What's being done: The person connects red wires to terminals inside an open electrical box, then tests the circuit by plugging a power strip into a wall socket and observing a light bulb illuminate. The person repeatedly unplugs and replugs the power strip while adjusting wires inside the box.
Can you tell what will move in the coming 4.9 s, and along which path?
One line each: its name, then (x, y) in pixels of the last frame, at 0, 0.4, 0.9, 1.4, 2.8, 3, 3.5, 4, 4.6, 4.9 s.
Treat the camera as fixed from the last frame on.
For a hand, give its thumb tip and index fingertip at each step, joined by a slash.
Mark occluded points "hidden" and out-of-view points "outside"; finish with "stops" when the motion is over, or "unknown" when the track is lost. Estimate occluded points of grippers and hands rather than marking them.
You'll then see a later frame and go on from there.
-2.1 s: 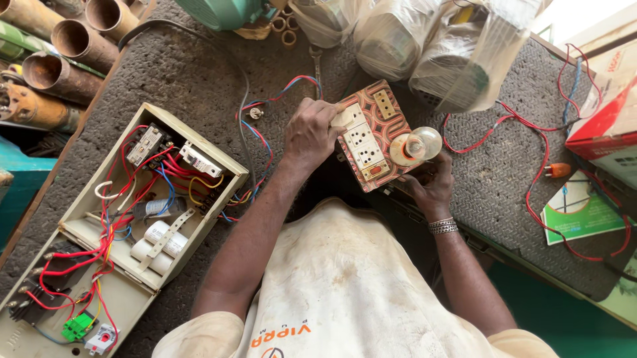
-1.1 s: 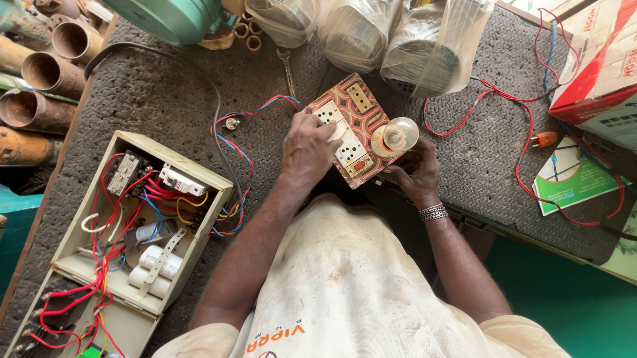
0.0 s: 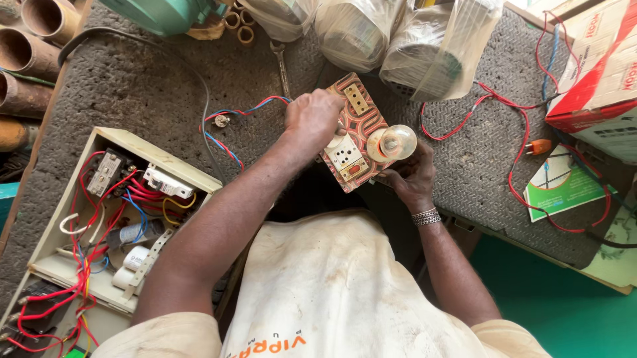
left hand: (342, 129)/(335, 117) (339, 141)/(329, 117) (338, 133)/(329, 115) (277, 240)/(260, 255) outside outside outside outside outside outside
right hand: (379, 170)/(412, 141) (382, 167)/(415, 138) (386, 163)/(420, 131) (349, 253)/(340, 240) outside outside outside outside outside outside

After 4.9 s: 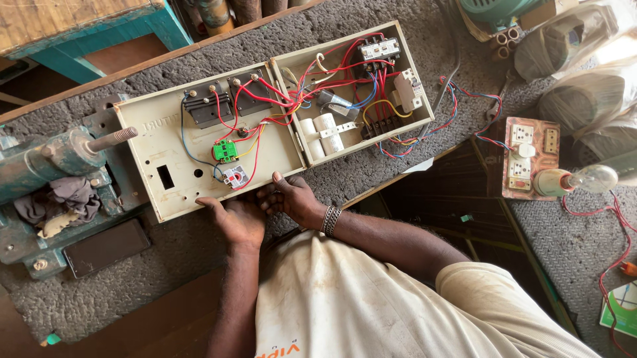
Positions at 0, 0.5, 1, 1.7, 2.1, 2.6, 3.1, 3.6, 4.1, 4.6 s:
left hand: (200, 197)/(252, 178) (200, 200)/(235, 171) (198, 198)/(234, 171) (199, 200)/(236, 174) (200, 200)/(232, 179) (199, 199)/(231, 175) (202, 196)/(254, 185) (201, 197)/(254, 188) (199, 198)/(240, 177) (196, 199)/(235, 168)
right hand: (276, 173)/(264, 190) (418, 105)/(422, 99) (419, 78)/(424, 74) (419, 61)/(422, 64) (396, 79)/(396, 90) (269, 174)/(263, 191) (272, 174)/(270, 192) stops

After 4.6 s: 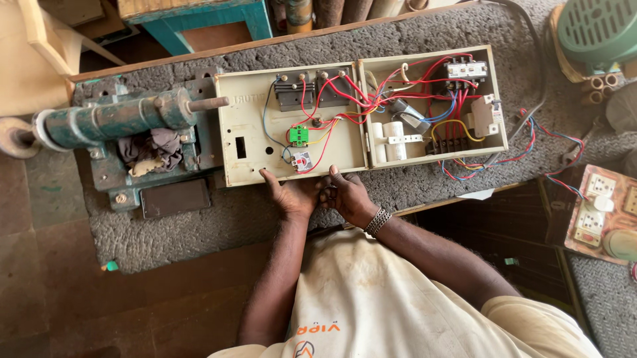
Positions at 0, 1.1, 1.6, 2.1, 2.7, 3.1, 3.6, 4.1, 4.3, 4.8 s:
left hand: (261, 173)/(299, 153) (264, 174)/(310, 162) (283, 174)/(312, 168) (272, 175)/(311, 164) (277, 172)/(301, 161) (274, 172)/(304, 162) (268, 172)/(294, 155) (258, 175)/(289, 156) (260, 176)/(288, 156) (269, 170)/(293, 154)

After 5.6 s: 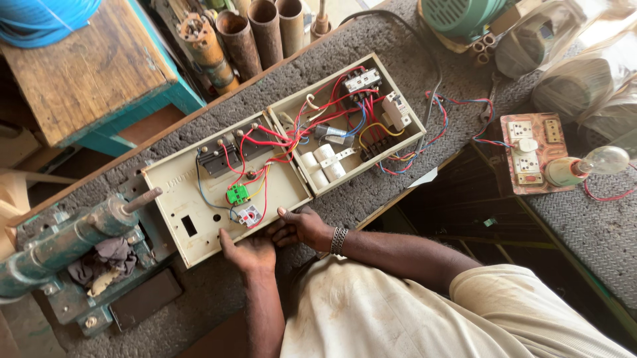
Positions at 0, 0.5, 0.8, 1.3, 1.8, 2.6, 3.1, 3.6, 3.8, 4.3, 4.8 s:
white plug with red and blue wires: (527, 145) (527, 145) (527, 145) (527, 145) (527, 145) (527, 145) (527, 145) (514, 136) (514, 140) (520, 142) (520, 142)
left hand: (220, 232)/(238, 212) (227, 228)/(244, 210) (231, 222)/(246, 206) (233, 234)/(259, 218) (221, 247)/(237, 228) (228, 239)/(238, 225) (259, 203)/(254, 178) (272, 194)/(268, 168) (267, 197)/(263, 169) (245, 208)/(243, 178) (238, 221)/(238, 192)
right hand: (281, 208)/(274, 225) (283, 207)/(277, 224) (283, 204)/(276, 220) (286, 210)/(278, 222) (282, 218)/(277, 232) (286, 215)/(281, 233) (388, 208)/(386, 207) (514, 137)/(536, 125) (512, 140)/(533, 132) (514, 142)/(537, 140) (512, 143)/(536, 143)

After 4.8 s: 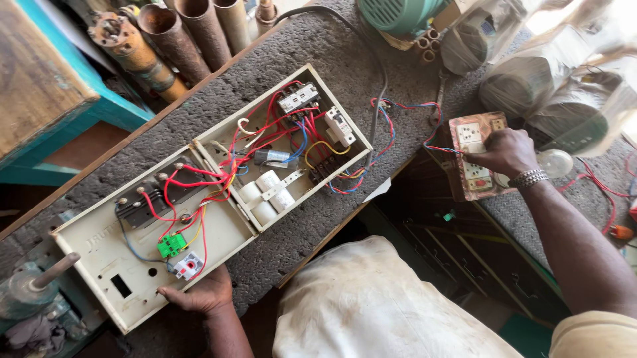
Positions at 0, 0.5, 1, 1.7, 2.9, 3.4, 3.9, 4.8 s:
white plug with red and blue wires: (476, 150) (478, 151) (467, 154) (464, 158) (465, 157) (461, 160) (463, 161) (468, 159)
left hand: (160, 291)/(169, 243) (189, 265)/(190, 234) (447, 197)/(432, 187) (453, 172)/(451, 180) (454, 170)/(450, 176) stops
right hand: (465, 158)/(489, 156) (469, 158)/(485, 144) (466, 158)/(478, 143) (467, 152)/(476, 139) (465, 154)/(478, 138) (469, 160)/(472, 143) stops

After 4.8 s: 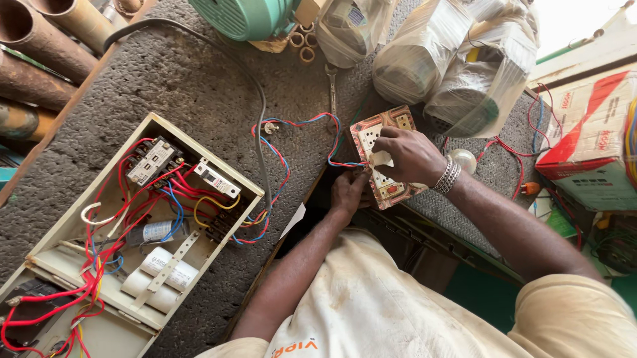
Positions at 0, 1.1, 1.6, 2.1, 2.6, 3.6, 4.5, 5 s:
patterned socket board with light bulb: (391, 157) (390, 156) (392, 159) (395, 161) (397, 164) (386, 170) (386, 170) (471, 196)
white plug with red and blue wires: (381, 158) (377, 158) (378, 161) (383, 158) (384, 163) hidden (332, 128) (332, 128)
left hand: (368, 171)/(365, 175) (368, 173)/(361, 183) (369, 174)/(363, 184) (370, 173)/(363, 185) (374, 173)/(364, 183) (288, 265)/(279, 234) (310, 245)/(306, 219) (240, 260)/(221, 238)
right hand: (379, 170)/(375, 151) (387, 169)/(376, 152) (386, 172)/(378, 154) (388, 170)/(384, 152) (392, 168)/(379, 148) (328, 114)/(326, 84) (414, 234)/(407, 200) (423, 207)/(417, 186)

